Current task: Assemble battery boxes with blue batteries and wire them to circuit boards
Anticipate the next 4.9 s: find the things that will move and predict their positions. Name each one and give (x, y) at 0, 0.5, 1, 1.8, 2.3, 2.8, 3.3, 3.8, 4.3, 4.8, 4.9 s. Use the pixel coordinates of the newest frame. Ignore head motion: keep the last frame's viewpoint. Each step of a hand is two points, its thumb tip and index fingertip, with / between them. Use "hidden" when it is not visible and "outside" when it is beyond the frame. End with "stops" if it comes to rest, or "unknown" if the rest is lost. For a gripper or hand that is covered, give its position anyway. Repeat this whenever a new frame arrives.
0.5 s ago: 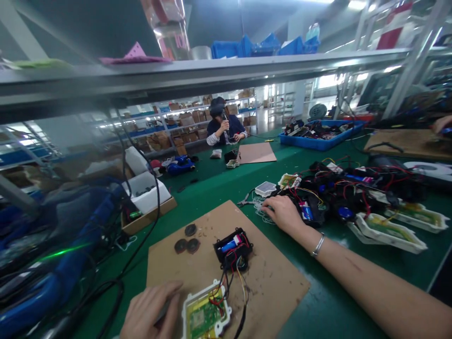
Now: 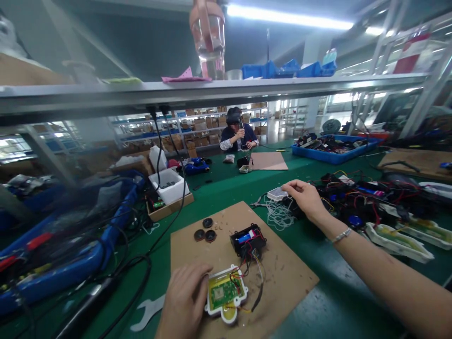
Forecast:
green circuit board in white housing: (226, 292) (226, 292) (226, 292) (226, 292) (226, 292) (228, 291) (251, 301) (260, 296) stops
thin white rubber gasket: (281, 200) (262, 199) (236, 278) (230, 297) (219, 318) (223, 323) (246, 305) (260, 279) (259, 240) (251, 238) (251, 238)
left hand: (207, 280)/(211, 273) (208, 280)/(213, 268) (236, 270)/(241, 262) (221, 304)/(217, 294) (208, 308)/(210, 303) (201, 299)/(216, 274) (223, 297)/(229, 297) (240, 278)/(243, 288) (246, 243)/(247, 247) (245, 245)/(239, 247) (245, 244)/(238, 246)
right hand: (281, 187)/(283, 189) (271, 190)/(276, 198) (247, 315)/(254, 317) (240, 297)/(244, 295) (242, 317)/(234, 316) outside (274, 305)/(270, 308) (289, 273)/(290, 274) (270, 232)/(274, 232) (264, 231)/(264, 231) (263, 234)/(263, 232)

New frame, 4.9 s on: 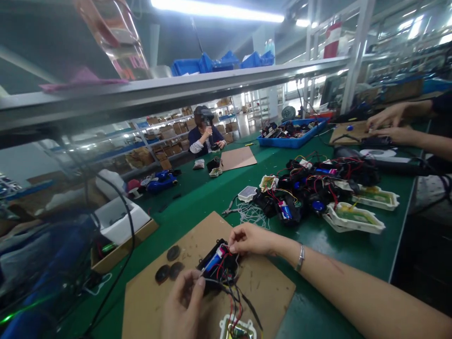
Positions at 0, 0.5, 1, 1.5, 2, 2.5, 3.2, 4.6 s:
left hand: (207, 279)/(203, 280) (201, 264)/(195, 262) (202, 267)/(195, 263) (197, 268)/(193, 266) (197, 268)/(195, 267) (199, 270)/(199, 266) (198, 269)/(199, 267) (181, 285)/(199, 266)
right hand: (229, 254)/(232, 250) (228, 256)/(234, 248) (226, 260)/(232, 252) (225, 252)/(230, 244) (223, 248)/(223, 245) (222, 245)/(224, 245) (222, 246)/(225, 242) (219, 245)/(222, 245)

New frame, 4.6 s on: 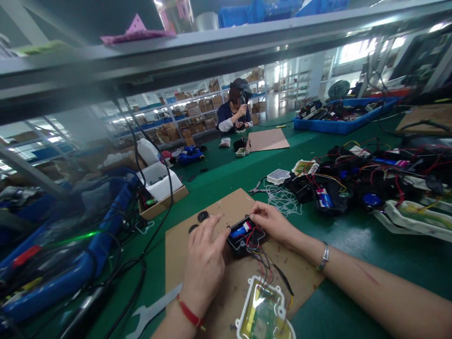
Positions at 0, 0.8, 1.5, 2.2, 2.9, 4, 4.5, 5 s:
black battery box with blue battery: (244, 235) (243, 234) (241, 234) (240, 232) (241, 232) (249, 225) (245, 226) (243, 233)
left hand: (215, 242)/(231, 231) (216, 264)/(233, 250) (219, 263)/(236, 247) (216, 266)/(236, 245) (220, 264)/(238, 244) unknown
right hand: (249, 217)/(252, 218) (248, 216)/(251, 217) (257, 247)/(254, 246) (256, 245)/(253, 246) (254, 248)/(255, 242) (259, 247)/(252, 239) (256, 244)/(254, 242) (262, 249)/(259, 249)

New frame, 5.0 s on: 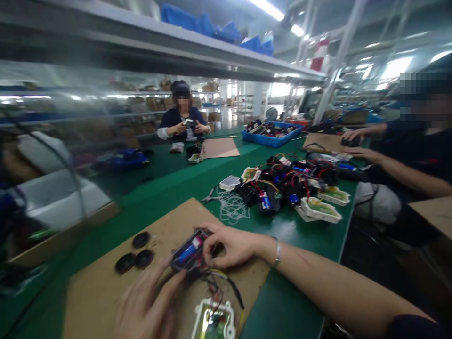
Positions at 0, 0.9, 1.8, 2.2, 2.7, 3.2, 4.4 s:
right hand: (211, 265)/(209, 265) (201, 257)/(204, 259) (209, 267)/(209, 266) (211, 271)/(208, 268) (211, 268)/(208, 265) stops

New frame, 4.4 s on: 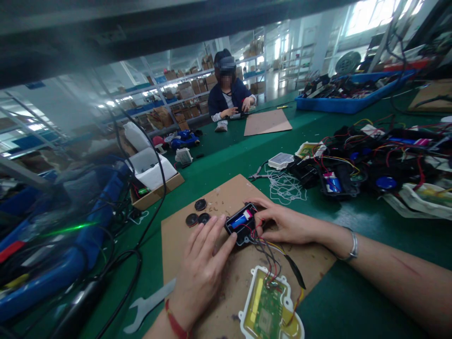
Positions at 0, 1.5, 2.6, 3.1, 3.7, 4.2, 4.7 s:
left hand: (217, 248)/(235, 235) (218, 256)/(238, 238) (223, 260)/(242, 240) (232, 262)/(251, 249) (225, 262)/(247, 243) (233, 263)/(251, 244) (229, 263)/(250, 242)
right hand: (262, 240)/(261, 238) (265, 224)/(258, 210) (263, 239)/(253, 213) (261, 239)/(252, 212) (260, 237)/(253, 214) (258, 237)/(252, 213) (264, 227)/(259, 218)

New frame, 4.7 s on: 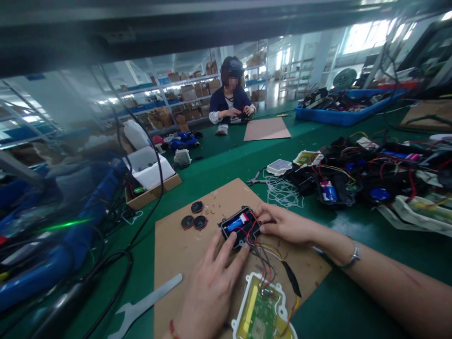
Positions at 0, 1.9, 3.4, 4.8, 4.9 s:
black battery box with blue battery: (240, 227) (242, 132) stops
black battery box with loose wires: hidden hidden hidden (253, 257) (245, 244)
left hand: (223, 269)/(246, 248) (203, 244)/(206, 227) (204, 249)/(207, 233) (203, 232)/(210, 220) (203, 231)/(210, 220)
right hand: (261, 233)/(256, 224) (286, 109)/(286, 107) unknown

